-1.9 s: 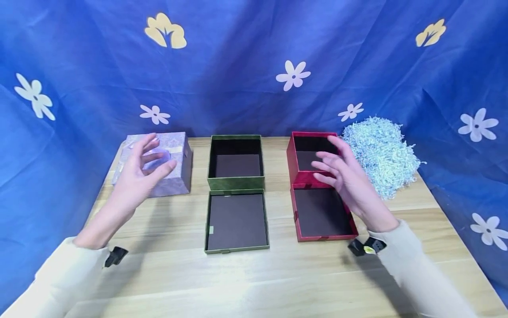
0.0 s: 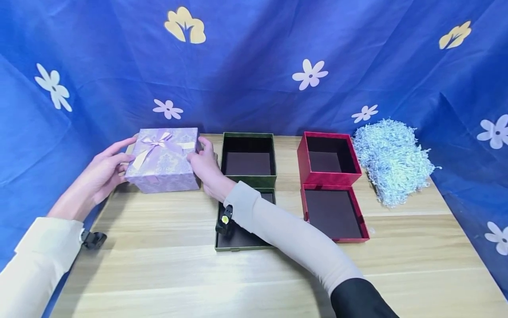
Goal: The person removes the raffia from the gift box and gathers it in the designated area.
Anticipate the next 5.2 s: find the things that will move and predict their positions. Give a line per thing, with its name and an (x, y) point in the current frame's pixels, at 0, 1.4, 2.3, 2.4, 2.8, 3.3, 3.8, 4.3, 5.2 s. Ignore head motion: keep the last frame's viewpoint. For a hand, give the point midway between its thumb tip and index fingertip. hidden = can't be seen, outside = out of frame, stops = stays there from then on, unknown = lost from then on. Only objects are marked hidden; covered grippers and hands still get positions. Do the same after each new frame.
purple gift box lid with bow: (164, 153) (153, 139) (121, 185) (122, 194) (137, 213) (153, 221) (160, 220) stops
left hand: (121, 146) (102, 142) (67, 181) (65, 186) (79, 207) (102, 222) (114, 220) (109, 203) (124, 159)
right hand: (178, 148) (171, 142) (171, 176) (168, 179) (166, 197) (168, 221) (170, 222) (170, 189) (140, 142)

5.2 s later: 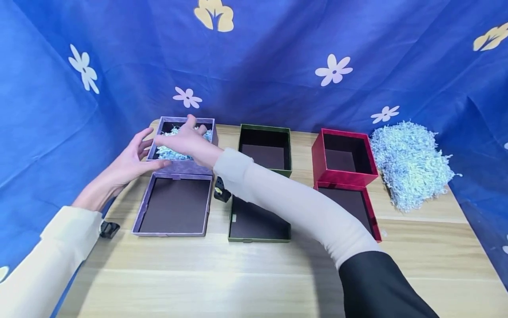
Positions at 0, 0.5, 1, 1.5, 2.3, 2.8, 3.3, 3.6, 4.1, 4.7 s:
bunch of light blue raffia: (179, 144) (179, 143) (172, 141) (169, 142) (168, 138) (169, 128) (175, 113) (191, 106) (227, 115) (289, 131)
left hand: (143, 143) (150, 142) (150, 140) (149, 140) (142, 146) (143, 145) (145, 145) (148, 140) (152, 136) (154, 135)
right hand: (160, 127) (161, 136) (150, 140) (151, 139) (157, 128) (157, 109) (166, 94) (183, 88) (221, 95) (286, 114)

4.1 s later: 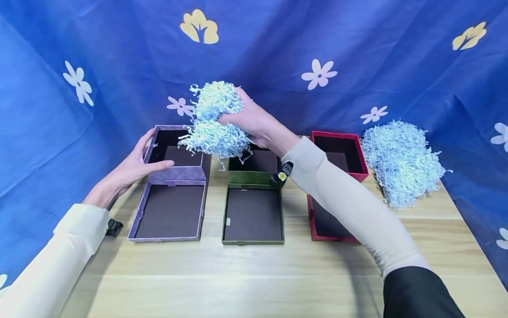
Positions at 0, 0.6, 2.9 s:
bunch of light blue raffia: (217, 121) (278, 134) (428, 202)
right hand: (211, 103) (273, 118) (439, 197)

